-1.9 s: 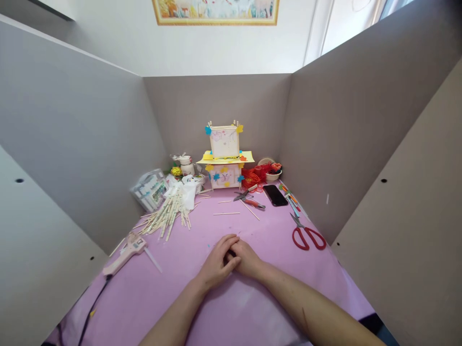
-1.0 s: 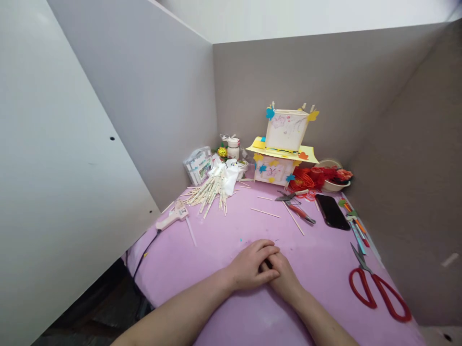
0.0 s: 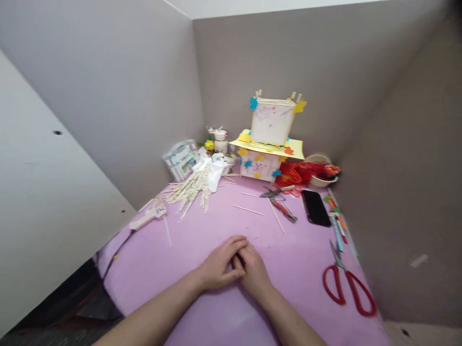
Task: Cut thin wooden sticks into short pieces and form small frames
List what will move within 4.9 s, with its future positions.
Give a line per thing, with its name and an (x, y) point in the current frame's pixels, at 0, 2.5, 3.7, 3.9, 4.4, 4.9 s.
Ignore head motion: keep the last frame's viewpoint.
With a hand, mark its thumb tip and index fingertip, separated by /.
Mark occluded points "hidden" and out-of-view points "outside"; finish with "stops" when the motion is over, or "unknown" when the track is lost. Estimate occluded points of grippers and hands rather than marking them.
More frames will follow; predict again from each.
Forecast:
left hand: (246, 277)/(251, 245) (241, 264)/(247, 252) unknown

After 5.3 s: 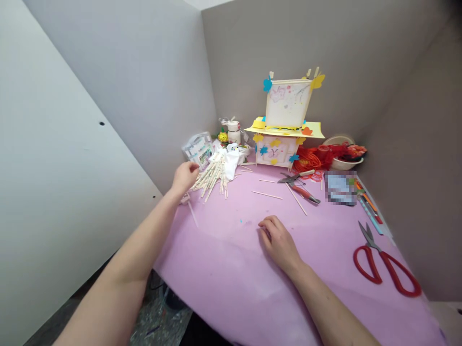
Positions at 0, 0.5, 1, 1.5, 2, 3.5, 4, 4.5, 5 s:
bundle of wooden chopsticks: hidden hidden hidden (241, 169) (278, 199) (301, 238) (289, 223) (289, 218) (302, 234)
clear plastic chopstick wrappers: hidden hidden hidden (241, 169) (278, 199) (300, 241) (287, 233) (287, 226) (299, 240)
left hand: (198, 172)/(200, 170) (209, 171)/(207, 172) unknown
right hand: (263, 229)/(258, 228) (262, 229)/(259, 232) (263, 229)/(259, 232) (270, 223)/(266, 219) (275, 216)/(275, 208) (310, 202)/(305, 205) (291, 208)/(287, 216) (291, 206)/(281, 212) (311, 202)/(311, 209)

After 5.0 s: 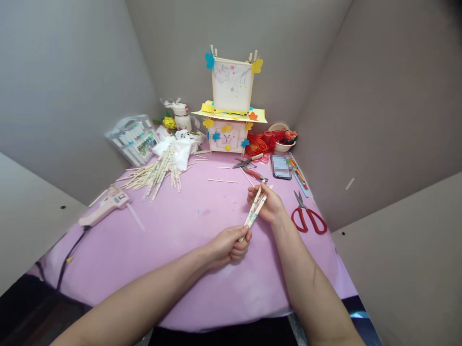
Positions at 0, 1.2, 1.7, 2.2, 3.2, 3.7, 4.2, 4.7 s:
bundle of wooden chopsticks: (253, 211) (263, 212) (258, 214) (254, 215) (254, 218) (251, 221) stops
small bunch of wrapped chopsticks: hidden hidden hidden hidden hidden (199, 182) (223, 206) (226, 211)
right hand: (260, 183)/(259, 188) (268, 186)/(267, 194) (265, 187)/(264, 193) (263, 186)/(264, 192) (256, 187)/(257, 191) (257, 186)/(257, 191) (256, 187)/(255, 191) (252, 186)/(252, 192)

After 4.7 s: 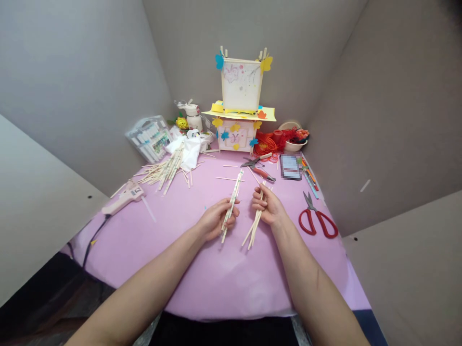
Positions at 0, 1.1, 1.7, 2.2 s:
bundle of wooden chopsticks: (257, 220) (255, 220) (255, 220) (265, 215)
small bunch of wrapped chopsticks: (231, 208) (235, 208) (244, 217) (252, 211)
left hand: (233, 204)/(239, 202) (238, 209)/(243, 206) (245, 216)/(254, 215) (248, 227)/(251, 238)
right hand: (259, 184)/(258, 190) (253, 187)/(256, 191) (254, 185)/(248, 191) (265, 181)/(261, 185)

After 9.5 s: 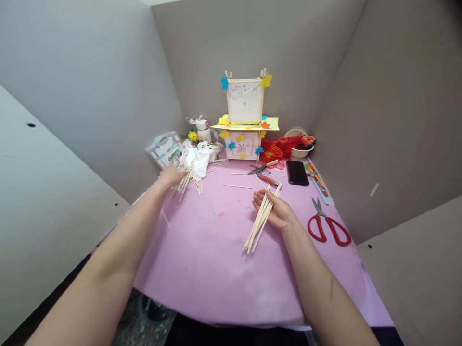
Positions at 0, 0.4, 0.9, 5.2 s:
bundle of wooden chopsticks: (261, 220) (261, 214) (247, 202) (264, 195)
left hand: (189, 170)/(183, 166) (272, 218)/(269, 223) (253, 214)/(256, 221) unknown
right hand: (266, 192)/(264, 191) (266, 188)/(261, 191) (241, 198)/(232, 202) (261, 187)/(258, 191)

